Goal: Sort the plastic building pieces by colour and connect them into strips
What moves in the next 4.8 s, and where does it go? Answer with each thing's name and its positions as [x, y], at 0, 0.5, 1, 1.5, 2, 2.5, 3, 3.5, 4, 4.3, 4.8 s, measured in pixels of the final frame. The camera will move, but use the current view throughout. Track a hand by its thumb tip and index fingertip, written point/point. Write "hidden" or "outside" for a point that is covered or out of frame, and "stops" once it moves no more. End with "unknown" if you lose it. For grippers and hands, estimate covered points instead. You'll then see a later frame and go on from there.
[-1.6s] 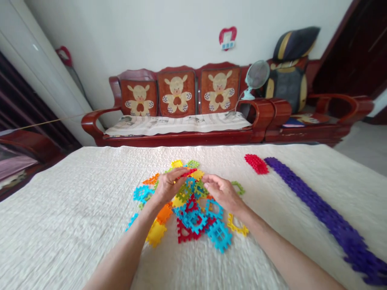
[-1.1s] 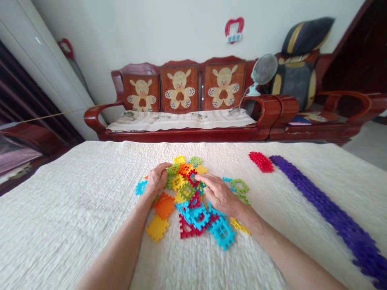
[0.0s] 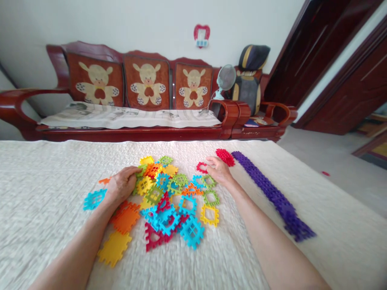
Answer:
red square piece: [202, 168] [202, 169] [202, 171] [230, 161] [232, 165] [229, 164] stops
left hand: [134, 176]/[141, 173] [134, 176]/[141, 173] [135, 177]/[141, 173] [136, 177]/[141, 173] [134, 176]/[141, 173] [154, 175]/[159, 168] [141, 170]/[147, 168] [138, 174]/[146, 170] [140, 176]/[148, 173] [138, 179]/[149, 177] [138, 179]/[148, 176]
right hand: [203, 166]/[205, 161] [208, 170]/[202, 170] [209, 176]/[198, 169] [225, 164]/[230, 156] [228, 166]/[232, 162] [208, 170]/[206, 162] [202, 173]/[197, 168] [158, 182]/[151, 172] [157, 181]/[151, 175] [157, 181]/[153, 178] [166, 172]/[170, 180]

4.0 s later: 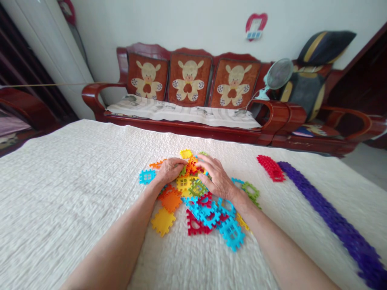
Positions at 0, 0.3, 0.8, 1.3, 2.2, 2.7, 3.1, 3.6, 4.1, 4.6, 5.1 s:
red square piece: hidden hidden [199, 170] [198, 168] [256, 170] [264, 185] [261, 186] [279, 173] [282, 176] [280, 177] [279, 177]
orange square window piece: [193, 166] [194, 167] hidden hidden [209, 167] stops
left hand: [181, 166]/[187, 165] [180, 168]/[189, 168] [180, 168]/[187, 168] [174, 162]/[181, 159] stops
right hand: [200, 174]/[195, 167] [199, 175]/[195, 170] [209, 168]/[211, 176] [196, 171]/[190, 162] [255, 170]/[252, 164] [271, 186]/[262, 184] [261, 181]/[269, 187] [271, 175]/[277, 174] [275, 177]/[286, 172] stops

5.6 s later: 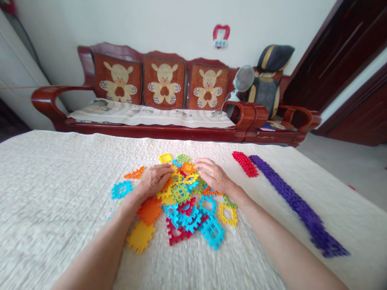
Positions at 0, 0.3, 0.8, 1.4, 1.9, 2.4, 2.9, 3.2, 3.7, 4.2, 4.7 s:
red square piece: [182, 172] [182, 172] [182, 172] [182, 172] [182, 172] [192, 159] [225, 169] [225, 169] [251, 169] [257, 171] [256, 174]
orange square window piece: [189, 168] [190, 167] [206, 159] [210, 159] [205, 170] stops
right hand: [200, 171]/[194, 169] [185, 173]/[184, 164] [202, 164]/[199, 160] [205, 164]/[206, 156] [201, 161]/[199, 161] [196, 157]/[193, 157] [226, 167]/[220, 164] [220, 172]/[224, 168] [240, 171]/[244, 159] [251, 176]/[255, 164] [249, 177]/[258, 169]

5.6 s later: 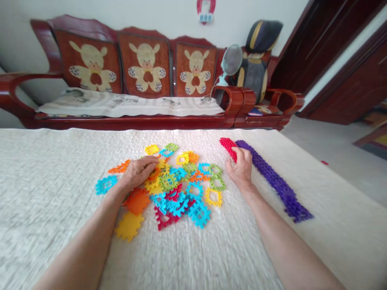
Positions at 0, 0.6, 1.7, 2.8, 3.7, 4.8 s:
red triangle piece: [174, 193] [174, 193] [174, 193] [174, 193] [174, 193] [174, 184]
left hand: [156, 164]/[159, 165] [169, 177]/[166, 176] [153, 167]/[157, 165] [117, 160]/[123, 156] [143, 184]/[148, 177] [143, 184]/[148, 177]
right hand: [227, 159]/[230, 149] [216, 161]/[213, 154] [216, 160]/[213, 156] [217, 160]/[213, 157] [175, 208]/[171, 192] [194, 187]/[188, 189]

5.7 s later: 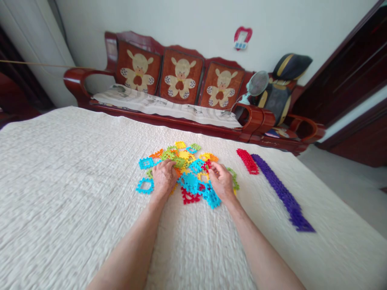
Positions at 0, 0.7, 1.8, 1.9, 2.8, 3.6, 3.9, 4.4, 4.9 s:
red triangle piece: [207, 167] [223, 184] [254, 171] [255, 171] [257, 173] stops
red triangle piece: [201, 188] [201, 188] [201, 188] [201, 188] [201, 188] [206, 192] [207, 192] [214, 177] [207, 177]
right hand: [211, 171]/[209, 165] [225, 192]/[222, 179] [248, 173]/[255, 167] [248, 173]/[255, 167] [227, 175]/[224, 171] [212, 183]/[208, 176] [208, 195]/[199, 191] [213, 180]/[211, 175] [221, 177]/[216, 178]

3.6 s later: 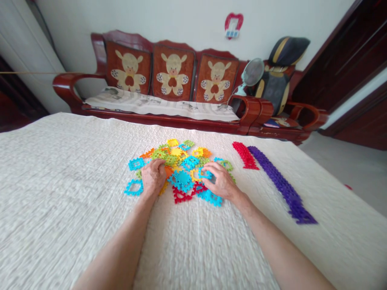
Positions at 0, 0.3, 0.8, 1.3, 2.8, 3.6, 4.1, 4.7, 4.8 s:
red triangle piece: [199, 188] [200, 189] [207, 172] [200, 174] [202, 177] [253, 166] stops
right hand: [205, 179]/[201, 172] [201, 192]/[192, 188] [206, 176]/[203, 171] [214, 172]/[209, 174] [203, 185]/[200, 172] [246, 169]/[254, 163] [245, 170]/[252, 165] [207, 185]/[204, 184] [195, 196]/[192, 195]

